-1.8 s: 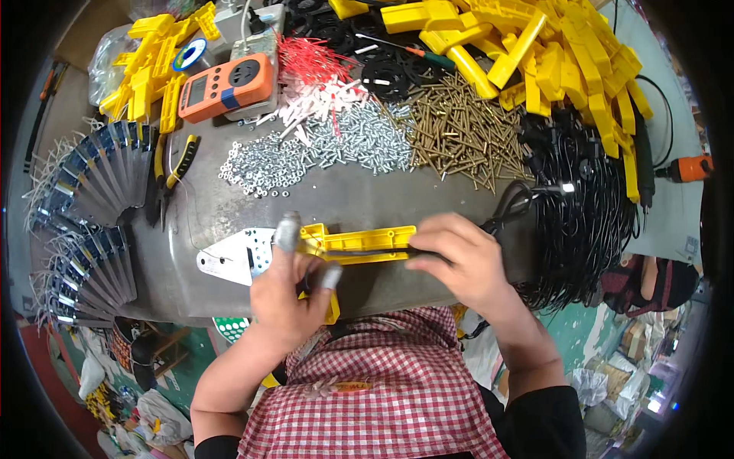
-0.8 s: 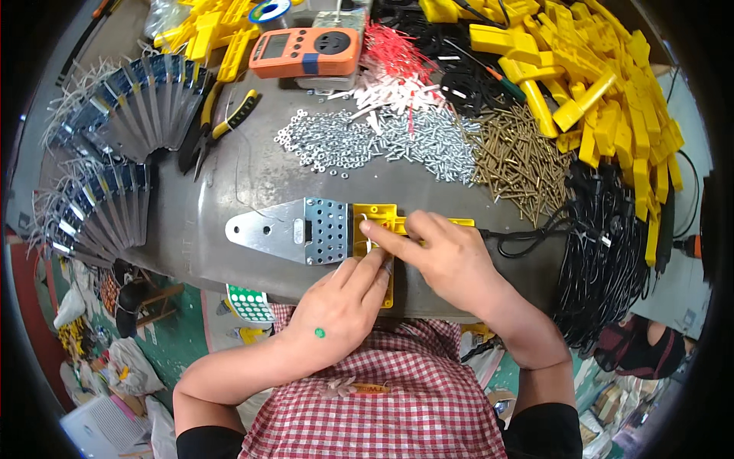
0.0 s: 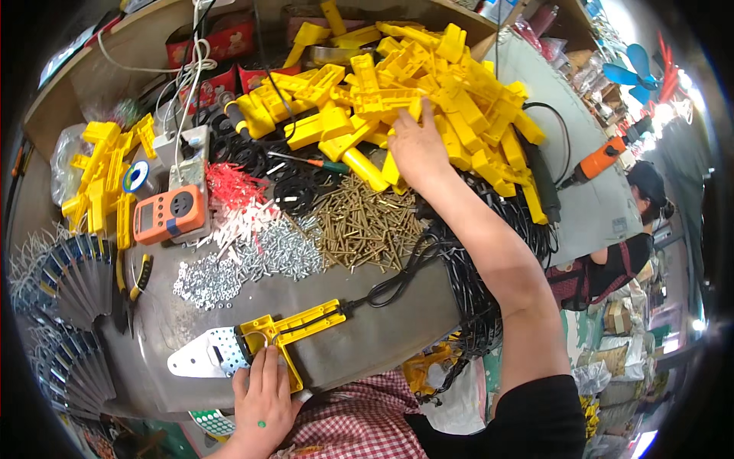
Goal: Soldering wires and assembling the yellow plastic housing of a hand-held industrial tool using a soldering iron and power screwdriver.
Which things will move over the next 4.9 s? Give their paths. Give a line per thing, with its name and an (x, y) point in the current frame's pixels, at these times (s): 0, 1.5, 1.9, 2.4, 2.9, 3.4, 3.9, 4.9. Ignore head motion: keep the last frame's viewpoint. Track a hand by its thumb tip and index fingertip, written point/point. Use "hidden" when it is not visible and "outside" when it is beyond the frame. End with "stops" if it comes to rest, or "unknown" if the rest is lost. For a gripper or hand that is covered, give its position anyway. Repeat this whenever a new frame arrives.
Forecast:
tool body with metal heating plate and yellow lower housing: (252, 342) (262, 341) (248, 347) (234, 356) (226, 355) (245, 363) (245, 363) (226, 344)
yellow T-shaped housing cover: hidden (363, 315) (276, 344) (256, 355) (286, 339) (272, 352) stops
left hand: (300, 402)/(280, 367) (303, 400)/(286, 370) (253, 397)/(233, 371) (253, 340)/(228, 305) (297, 345)/(278, 310) (261, 288)/(264, 279) (248, 312)/(246, 291) (294, 384)/(256, 346)
right hand: (402, 149)/(401, 142) (360, 317)/(339, 275) (309, 338)/(284, 300) (297, 343)/(298, 317) (313, 293)/(302, 282) (295, 264)/(287, 255) (331, 402)/(311, 390) (252, 322)/(257, 316)

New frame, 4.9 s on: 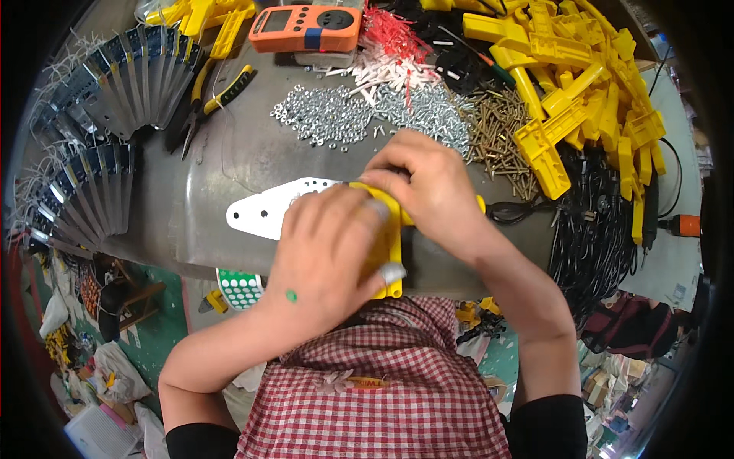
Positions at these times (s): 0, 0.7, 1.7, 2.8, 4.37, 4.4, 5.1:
tool body with metal heating plate and yellow lower housing: (327, 189) (285, 202) (341, 196) (372, 224) (321, 205) (325, 203) (321, 182)
yellow T-shaped housing cover: (388, 224) (382, 221) (376, 268) (411, 214) (361, 208) (365, 207) (406, 206)
left hand: (382, 272)/(375, 204) (379, 223)/(373, 176) (432, 219)/(456, 206) (439, 154)/(444, 134) (376, 298)/(392, 280) (370, 295)/(381, 281) (382, 225)/(413, 173)
right hand: (371, 176)/(378, 173) (397, 154)/(391, 145) (471, 231)/(475, 215) (469, 234)/(474, 227) (423, 233)/(419, 199) (423, 233)/(418, 198) (543, 188)/(550, 165)

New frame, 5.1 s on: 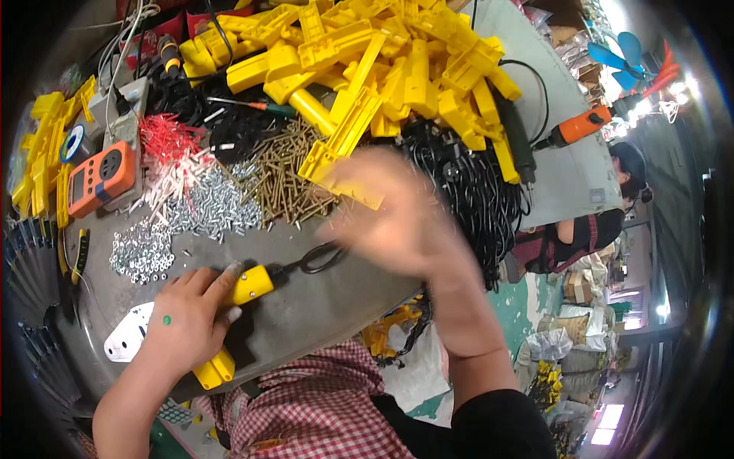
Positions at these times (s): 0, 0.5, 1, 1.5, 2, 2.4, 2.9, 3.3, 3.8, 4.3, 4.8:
tool body with metal heating plate and yellow lower housing: (155, 321) (177, 319) (184, 319) (189, 317) (186, 319) (189, 322) (189, 322) (191, 317) (204, 297) (157, 317) (159, 332)
yellow T-shaped housing cover: (229, 304) (237, 365) (198, 308) (204, 307) (200, 310) (204, 314) (203, 310) (204, 306) (219, 284) (231, 313) (227, 314)
dark green power screwdriver: (515, 135) (528, 147) (334, 267) (260, 274) (259, 267) (242, 248) (231, 282) (281, 323) (310, 391) (233, 436) outside
left hand: (232, 319)/(232, 263) (270, 311)/(266, 273) (281, 309)/(275, 280) (278, 307)/(274, 290) (273, 308)/(272, 301) (284, 316)/(273, 288) (279, 299)/(273, 291) (280, 301)/(275, 280) (285, 269)/(282, 250) (256, 322)/(234, 252) (257, 335)/(225, 261)
right hand: (364, 210)/(367, 180) (522, 140)/(523, 118) (334, 306)/(363, 144) (305, 324)/(310, 133) (280, 294)/(288, 146) (319, 318)/(290, 130) (276, 323)/(255, 229) (332, 378)/(282, 205) (311, 406)/(372, 191) (302, 450)/(226, 357) outside/(233, 373)

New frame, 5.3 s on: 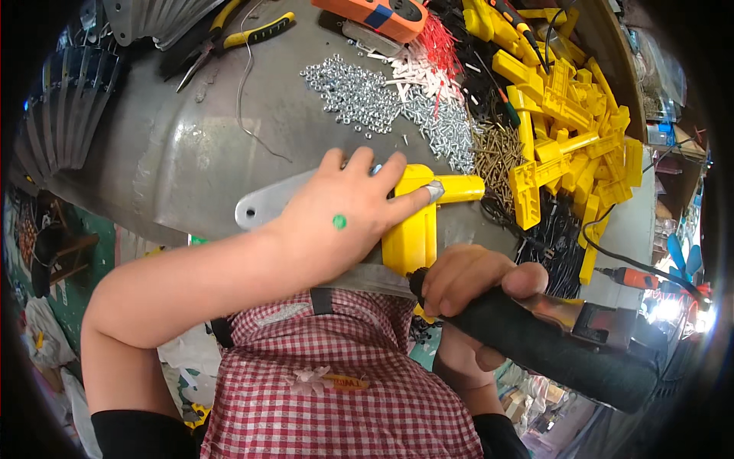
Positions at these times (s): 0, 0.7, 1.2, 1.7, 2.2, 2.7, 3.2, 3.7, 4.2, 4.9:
tool body with metal heating plate and yellow lower housing: (300, 189) (321, 200) (321, 197) (394, 238) (401, 235) (401, 232) (401, 232) (384, 232) (372, 231) (375, 230)
yellow T-shaped housing cover: (415, 220) (407, 264) (403, 268) (423, 254) (430, 252) (427, 251) (427, 251) (410, 251) (399, 249) (403, 242)
dark green power screwdriver: (539, 339) (583, 265) (583, 267) (524, 255) (502, 258) (499, 255) (494, 254) (498, 257) (502, 251) (507, 276)
left hand: (369, 226)/(427, 191) (374, 263)/(418, 253) (371, 262)/(413, 254) (350, 271)/(383, 194) (347, 274)/(380, 203) (330, 180)/(337, 147) (328, 199)/(337, 191) (326, 228)/(330, 216) (333, 227)/(351, 215) (342, 256)/(376, 182)
right hand: (488, 394)/(517, 284) (512, 307)/(541, 183) (542, 291)/(543, 176) (575, 262)/(567, 227) (548, 254)/(536, 232) (545, 256)/(537, 227) (543, 258)/(530, 222) (542, 258)/(533, 230) (550, 253)/(540, 225) (553, 280)/(547, 244)

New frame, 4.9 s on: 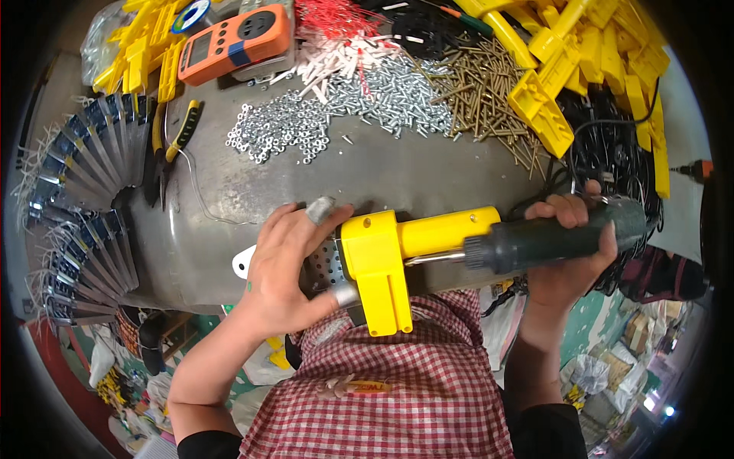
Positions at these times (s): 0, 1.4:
dark green power screwdriver: (550, 239) (537, 245)
left hand: (339, 282)/(323, 211) (290, 178)/(297, 165)
right hand: (612, 227)/(591, 177) (601, 244)/(583, 185)

